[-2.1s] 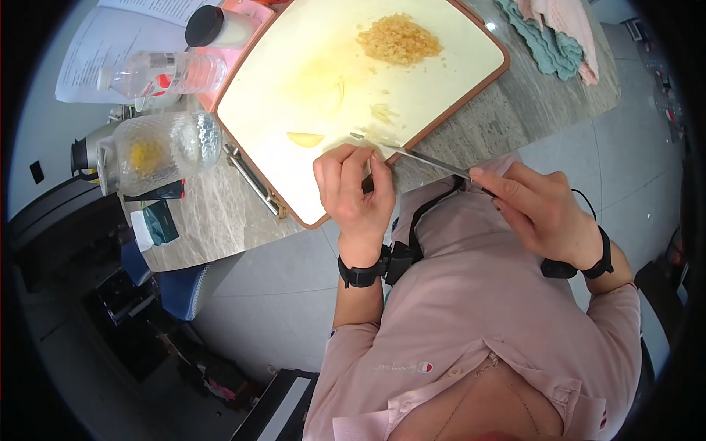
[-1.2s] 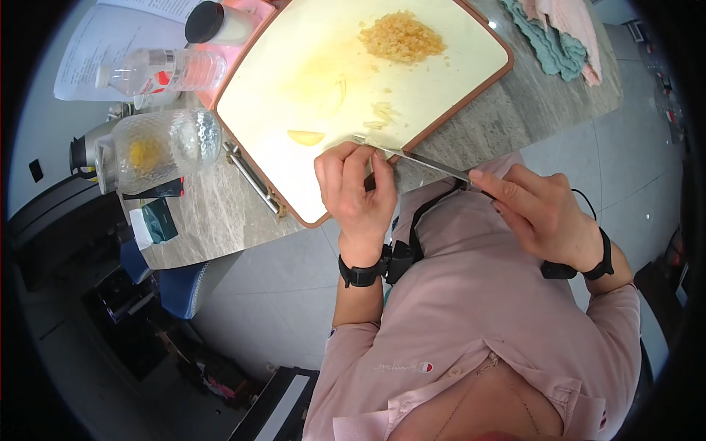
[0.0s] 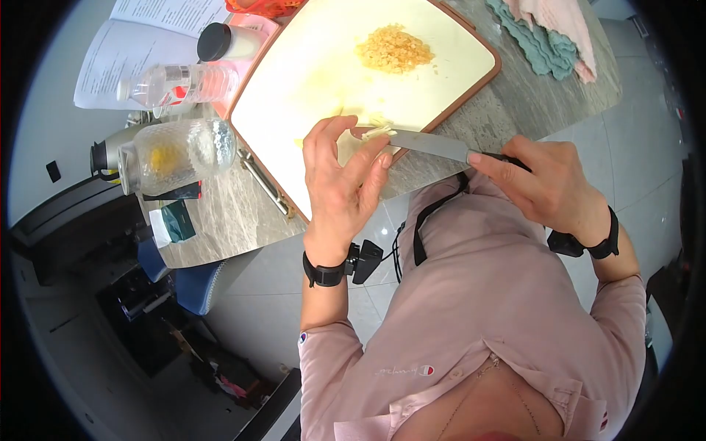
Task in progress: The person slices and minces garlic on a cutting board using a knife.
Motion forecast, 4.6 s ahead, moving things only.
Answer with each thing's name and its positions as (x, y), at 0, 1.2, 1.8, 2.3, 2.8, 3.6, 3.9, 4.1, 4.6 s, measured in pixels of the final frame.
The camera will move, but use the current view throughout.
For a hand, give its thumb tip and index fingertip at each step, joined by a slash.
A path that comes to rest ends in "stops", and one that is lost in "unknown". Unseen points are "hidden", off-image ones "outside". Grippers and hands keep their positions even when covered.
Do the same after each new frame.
kitchen knife with black handle: (443, 148) (463, 85) (461, 87) (462, 87) (461, 88) (449, 137) stops
bunch of thin pale garlic strips: (376, 131) (376, 103) (370, 130) (373, 123) stops
left hand: (384, 155)/(383, 138) (377, 136)/(395, 111) (367, 151)/(353, 118) (372, 130)/(364, 110) (382, 125)/(371, 110) (376, 128)/(374, 121) stops
right hand: (502, 178)/(477, 157) (506, 124)/(495, 92) (506, 125)/(494, 93) (507, 125)/(496, 93) (507, 127)/(496, 93) (513, 177)/(478, 148) stops

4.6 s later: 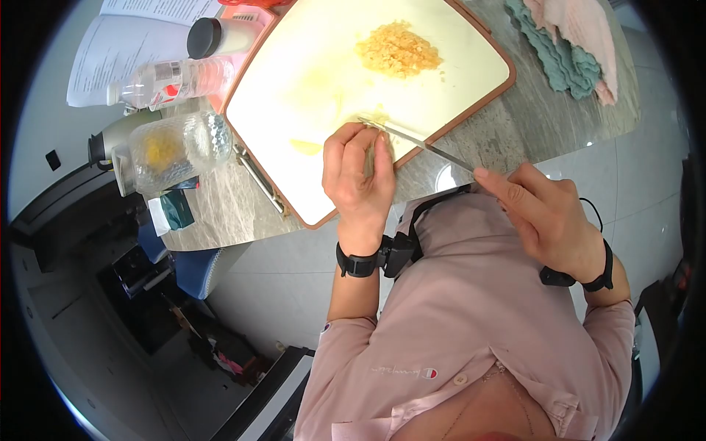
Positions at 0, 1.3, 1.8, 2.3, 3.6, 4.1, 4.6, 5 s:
kitchen knife with black handle: (450, 158) (443, 161) (445, 149) (445, 164) (450, 160) (442, 167) (428, 156) (440, 164)
left hand: (376, 135)/(371, 130) (377, 137)/(373, 134) (374, 141)/(369, 137) (376, 141)/(369, 137) (376, 143)/(365, 136) (374, 142)/(368, 139) (374, 143)/(373, 139) (370, 147)/(365, 144)
right hand: (512, 204)/(482, 169) (507, 213)/(475, 171) (505, 199)/(477, 161) (509, 215)/(476, 175) (510, 207)/(484, 171) (501, 212)/(473, 177) (493, 208)/(459, 164) (503, 209)/(474, 173)

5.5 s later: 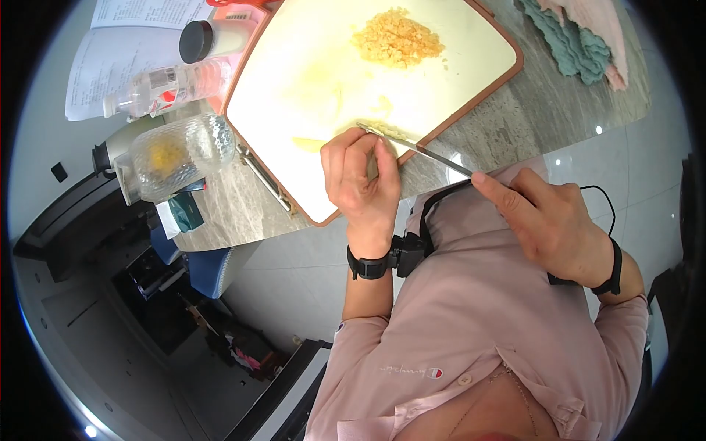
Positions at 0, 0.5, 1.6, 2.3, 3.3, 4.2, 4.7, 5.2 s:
kitchen knife with black handle: (449, 164) (445, 145) (448, 147) (439, 155) (443, 158) (454, 151) (444, 153) (442, 150)
bunch of thin pale garlic strips: (376, 131) (371, 128) (366, 142) (368, 143) (365, 146) (365, 143) (377, 112) (377, 112)
left hand: (378, 140)/(375, 138) (374, 140)/(371, 135) (368, 152)/(363, 145) (373, 150)/(368, 144) (367, 152)/(364, 144) (366, 150)/(360, 140) (356, 151)/(353, 138) (354, 157)/(355, 139)
right hand: (515, 215)/(480, 173) (512, 190)/(478, 153) (515, 191)/(482, 156) (505, 195)/(472, 162) (510, 201)/(476, 166) (518, 201)/(486, 161) (513, 192)/(475, 160) (511, 185)/(471, 155)

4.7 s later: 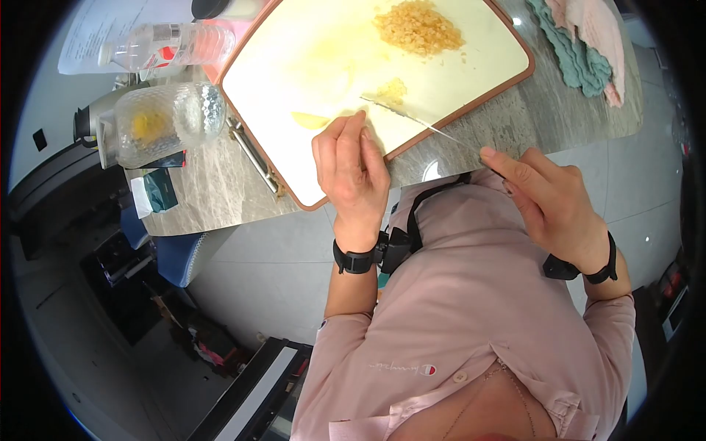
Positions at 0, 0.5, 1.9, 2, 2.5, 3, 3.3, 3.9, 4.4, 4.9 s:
kitchen knife with black handle: (456, 140) (454, 137) (432, 173) (433, 169) (457, 140) (462, 136) (451, 149) (478, 147) (485, 107) (468, 111)
left hand: (363, 131)/(363, 116) (358, 137)/(364, 118) (323, 144)/(318, 130) (324, 145)/(319, 130) (324, 143)/(324, 127) (324, 146)/(317, 134) (324, 148)/(318, 136) (325, 150)/(316, 138) (327, 149)/(320, 137) (331, 148)/(324, 134)
right hand: (517, 185)/(488, 148) (517, 177)/(486, 142) (500, 208)/(466, 177) (499, 205)/(465, 174) (516, 179)/(486, 146) (518, 181)/(487, 148) (508, 180)/(480, 151) (527, 184)/(505, 155) (531, 148)/(514, 115) (523, 158)/(488, 120)

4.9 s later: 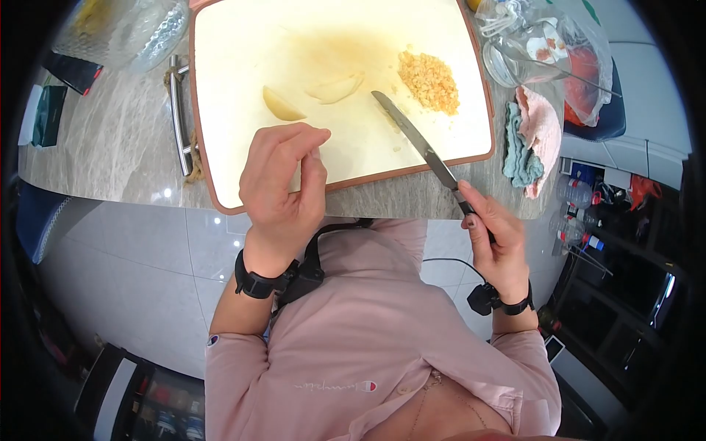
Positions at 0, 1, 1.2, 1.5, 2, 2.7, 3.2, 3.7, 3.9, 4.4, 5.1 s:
kitchen knife with black handle: (439, 169) (447, 158) (444, 156) (442, 157) (425, 172) (433, 168) (430, 172) (487, 132) (476, 143) (476, 167) (493, 168)
left hand: (307, 149)/(321, 131) (310, 151)/(324, 133) (304, 148)/(321, 133) (306, 147)/(323, 132) (308, 147)/(325, 132) (311, 150)/(328, 134) (329, 120)/(345, 93) (392, 72)/(429, 101) (405, 69)/(448, 101) (409, 24)/(445, 61) (445, 164)/(510, 148)
right hand: (468, 219)/(460, 184) (470, 211)/(472, 173) (476, 207)/(470, 172) (473, 207)/(465, 172) (459, 221)/(451, 183) (460, 220)/(453, 183) (465, 216)/(459, 184) (508, 180)/(493, 146) (501, 188)/(484, 153) (498, 208)/(485, 177) (505, 211)/(501, 175)

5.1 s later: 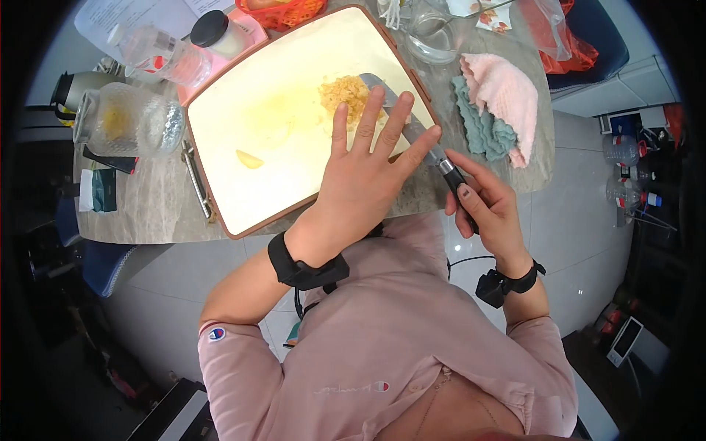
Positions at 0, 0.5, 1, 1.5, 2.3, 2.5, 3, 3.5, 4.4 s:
kitchen knife with black handle: (431, 150) (437, 153) (442, 153) (442, 115) (428, 116) (426, 117) (427, 117) (391, 146) (364, 166)
pale yellow garlic slice: hidden hidden hidden hidden hidden (276, 129) (284, 138) (276, 153) (309, 161)
left hand: (379, 163)/(431, 124) (328, 125)/(352, 77) (345, 110)/(345, 100) (343, 103)/(346, 93) (292, 114)/(290, 97) (280, 138)/(270, 121) (283, 143)/(275, 133) (267, 162)/(265, 149) (300, 170)/(293, 159)
right hand: (460, 189)/(447, 153) (470, 194)/(456, 159) (471, 195)/(461, 160) (460, 161)/(457, 125) (448, 166)/(444, 132) (448, 166)/(443, 131) (449, 167)/(445, 132) (433, 190)/(419, 153) (405, 200)/(386, 166)

